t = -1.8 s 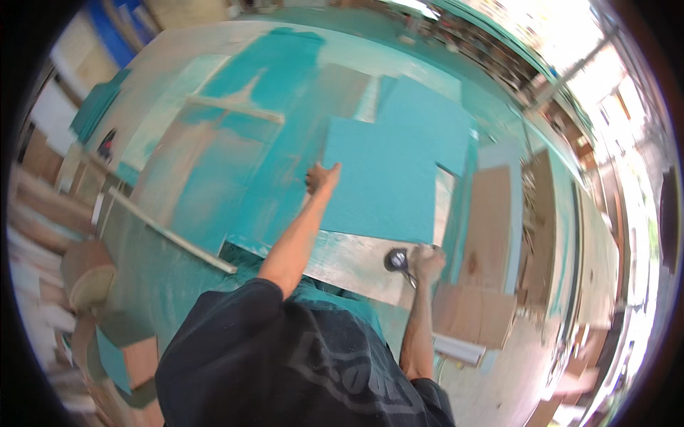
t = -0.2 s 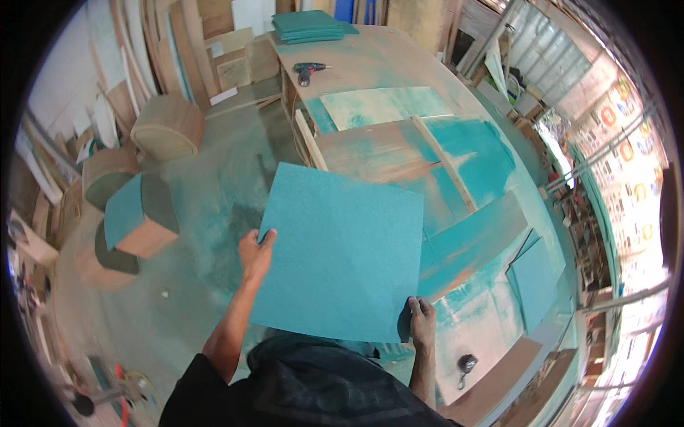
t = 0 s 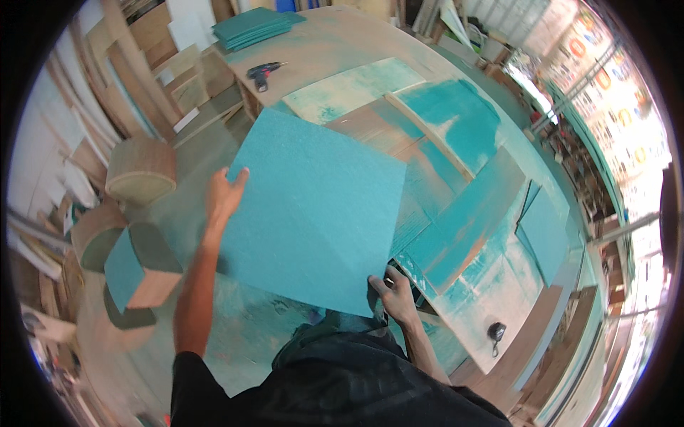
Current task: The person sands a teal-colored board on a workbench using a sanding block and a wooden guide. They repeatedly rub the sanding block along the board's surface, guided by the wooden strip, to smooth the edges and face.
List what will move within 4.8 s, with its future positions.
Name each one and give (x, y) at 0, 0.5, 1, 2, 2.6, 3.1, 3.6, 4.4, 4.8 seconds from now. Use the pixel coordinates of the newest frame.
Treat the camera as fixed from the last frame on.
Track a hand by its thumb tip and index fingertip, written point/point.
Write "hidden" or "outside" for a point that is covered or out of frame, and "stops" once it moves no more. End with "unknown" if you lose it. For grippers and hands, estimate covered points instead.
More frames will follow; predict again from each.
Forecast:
square teal board: (315, 213) (315, 150) (340, 142) (338, 146) (336, 145) (340, 150) (338, 151) (348, 139) (366, 131)
plywood sled with wooden guide strips: (395, 165) (395, 165) (395, 165) (395, 165) (395, 165) (380, 158) (385, 154) (396, 152) (410, 142)
left hand: (246, 172)/(226, 171) (286, 106)/(272, 109) (317, 104)/(311, 102) (317, 117)/(302, 109) (310, 123)/(299, 112) (366, 141)/(380, 114) (361, 155)/(385, 140) (366, 160)/(392, 139) (384, 148)/(408, 129)
right hand: (374, 275)/(374, 276) (332, 197)/(338, 204) (350, 190)/(353, 197) (345, 199)/(352, 204) (346, 199)/(354, 203) (320, 215)/(336, 216) (297, 193)/(314, 188) (305, 187)/(324, 184) (330, 170)/(348, 167)

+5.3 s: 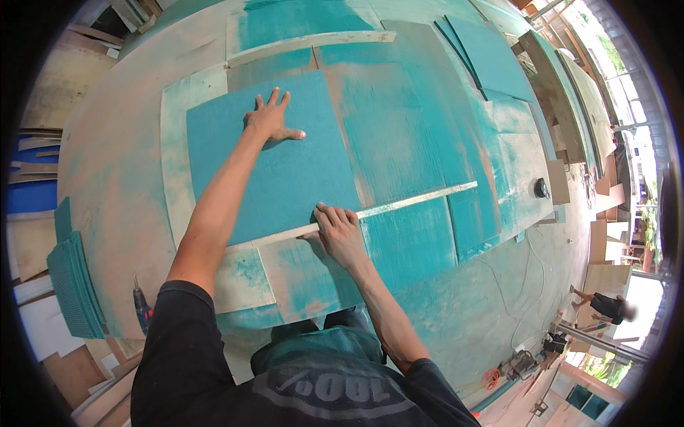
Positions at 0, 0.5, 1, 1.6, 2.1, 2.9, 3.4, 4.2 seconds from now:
square teal board: (273, 158) (266, 116) (257, 78) (273, 156) (294, 249) (296, 257) stops
plywood sled with wooden guide strips: (340, 126) (331, 91) (321, 57) (344, 126) (367, 223) (368, 235) stops
left hand: (301, 140)/(286, 93) (289, 98)/(277, 62) (282, 62)/(268, 46) (302, 137)/(284, 113) (331, 236)/(311, 208) (257, 260)/(217, 257) (249, 260)/(212, 267) (249, 263)/(213, 268)
right hand: (310, 232)/(319, 210) (299, 182)/(303, 164) (289, 127)/(290, 123) (315, 233)/(315, 219) (345, 324)/(345, 309) (379, 285)/(383, 277) stops

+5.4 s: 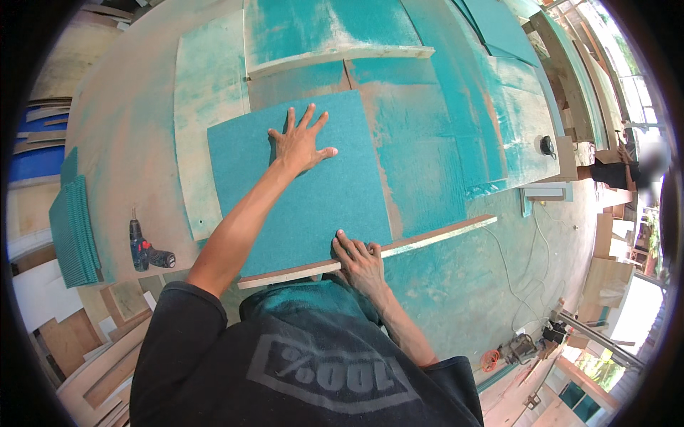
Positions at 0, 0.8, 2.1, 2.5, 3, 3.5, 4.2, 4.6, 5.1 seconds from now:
square teal board: (299, 181) (293, 127) (276, 51) (270, 21) (268, 23) (285, 102) (302, 185) stops
plywood sled with wooden guide strips: (371, 147) (361, 97) (338, 27) (327, 1) (328, 4) (350, 76) (374, 154) stops
left hand: (334, 154)/(325, 114) (323, 98)/(315, 65) (307, 27)/(299, 9) (301, 14)/(294, 2) (300, 27)/(292, 14) (321, 117)/(311, 93) (344, 205)/(332, 176) (295, 201)/(264, 181) (254, 199)/(211, 198)
right hand: (334, 267)/(337, 241) (328, 213)/(322, 188) (300, 108)/(300, 92) (288, 64)/(289, 54) (289, 68)/(291, 61) (313, 177)/(313, 161) (337, 265)/(336, 245) (374, 227)/(388, 209) (379, 209)/(380, 191)

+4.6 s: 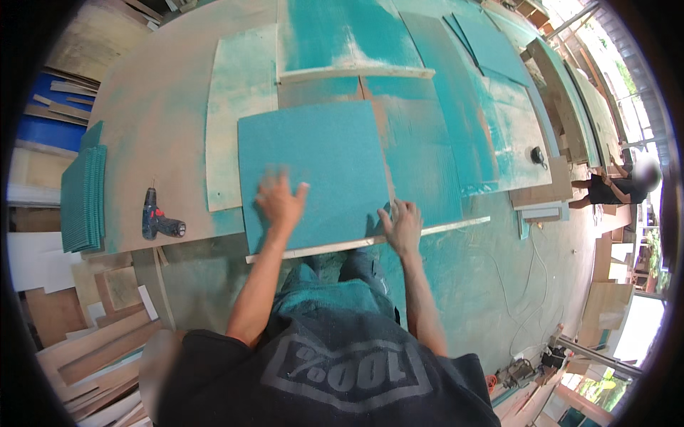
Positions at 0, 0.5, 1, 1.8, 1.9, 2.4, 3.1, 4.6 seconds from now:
square teal board: (312, 174) (311, 176) (316, 177) (315, 176) (315, 175) (313, 175) (312, 175) (299, 114)
plywood sled with wooden guide strips: (377, 153) (377, 153) (377, 153) (377, 153) (377, 153) (377, 153) (377, 153) (369, 92)
left hand: (305, 189)/(279, 168) (268, 185)/(227, 181) (272, 184)/(230, 181) (267, 186)/(228, 179) (267, 186)/(228, 178) (264, 187)/(226, 180) (348, 180)/(338, 145) (329, 115)/(325, 89)
right hand: (375, 215)/(388, 201) (380, 200)/(382, 185) (384, 199)/(385, 185) (384, 199)/(384, 185) (384, 199)/(384, 186) (382, 200)/(382, 187) (383, 218)/(386, 201) (389, 163)/(398, 156)

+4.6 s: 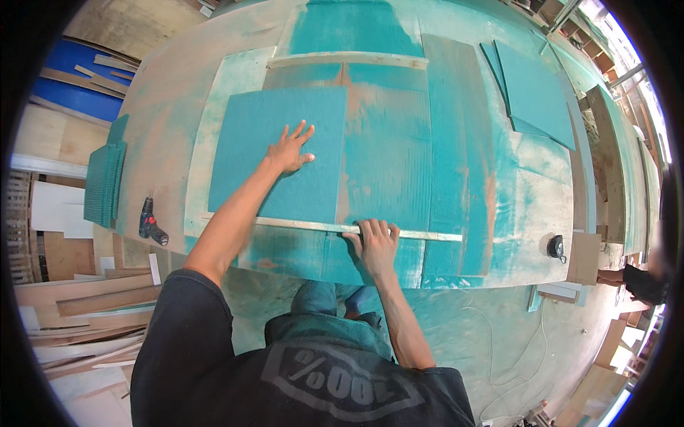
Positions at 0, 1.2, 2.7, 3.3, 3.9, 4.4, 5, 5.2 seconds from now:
square teal board: (278, 155) (296, 75) (272, 225) (277, 224) (283, 227) (284, 229) (274, 226) (277, 223)
plywood sled with wooden guide strips: (342, 144) (344, 59) (330, 224) (332, 225) (332, 225) (332, 225) (329, 226) (332, 217)
left hand: (311, 159)/(312, 127) (331, 70)/(329, 52) (310, 236)/(301, 207) (245, 212)/(215, 200) (247, 212)/(218, 200) (247, 213)/(217, 200) (310, 252)/(303, 218) (309, 250)/(304, 216)
right hand: (346, 232)/(362, 225) (361, 118)/(374, 112) (344, 314)/(354, 303) (334, 274)/(337, 252) (338, 275)/(341, 254) (338, 276)/(341, 257) (351, 318)/(352, 304) (350, 310)/(351, 300)

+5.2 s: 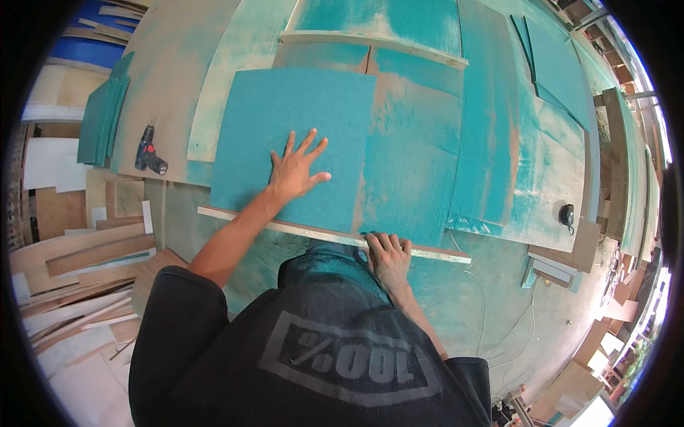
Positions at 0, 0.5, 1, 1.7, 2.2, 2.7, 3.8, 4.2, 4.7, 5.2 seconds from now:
square teal board: (294, 146) (300, 105) (314, 52) (327, 1) (326, 10) (301, 90) (298, 139) stops
plywood sled with wooden guide strips: (360, 139) (369, 92) (377, 41) outside (379, 2) (369, 83) (359, 134) stops
left hand: (326, 178)/(323, 141) (332, 131)/(330, 97) (344, 69)/(341, 43) (357, 13)/outside (359, 23)/(354, 4) (337, 117)/(335, 84) (259, 135)/(233, 120) (281, 142)/(242, 117) (264, 139)/(225, 124) (261, 139)/(223, 127)
right hand: (366, 247)/(368, 235) (372, 198)/(380, 187) (383, 120)/(394, 116) (393, 42)/(402, 40) (395, 60)/(403, 57) (373, 182)/(385, 174) (355, 202)/(372, 186) (360, 213)/(369, 200) (356, 216)/(362, 207) (353, 209)/(360, 195)

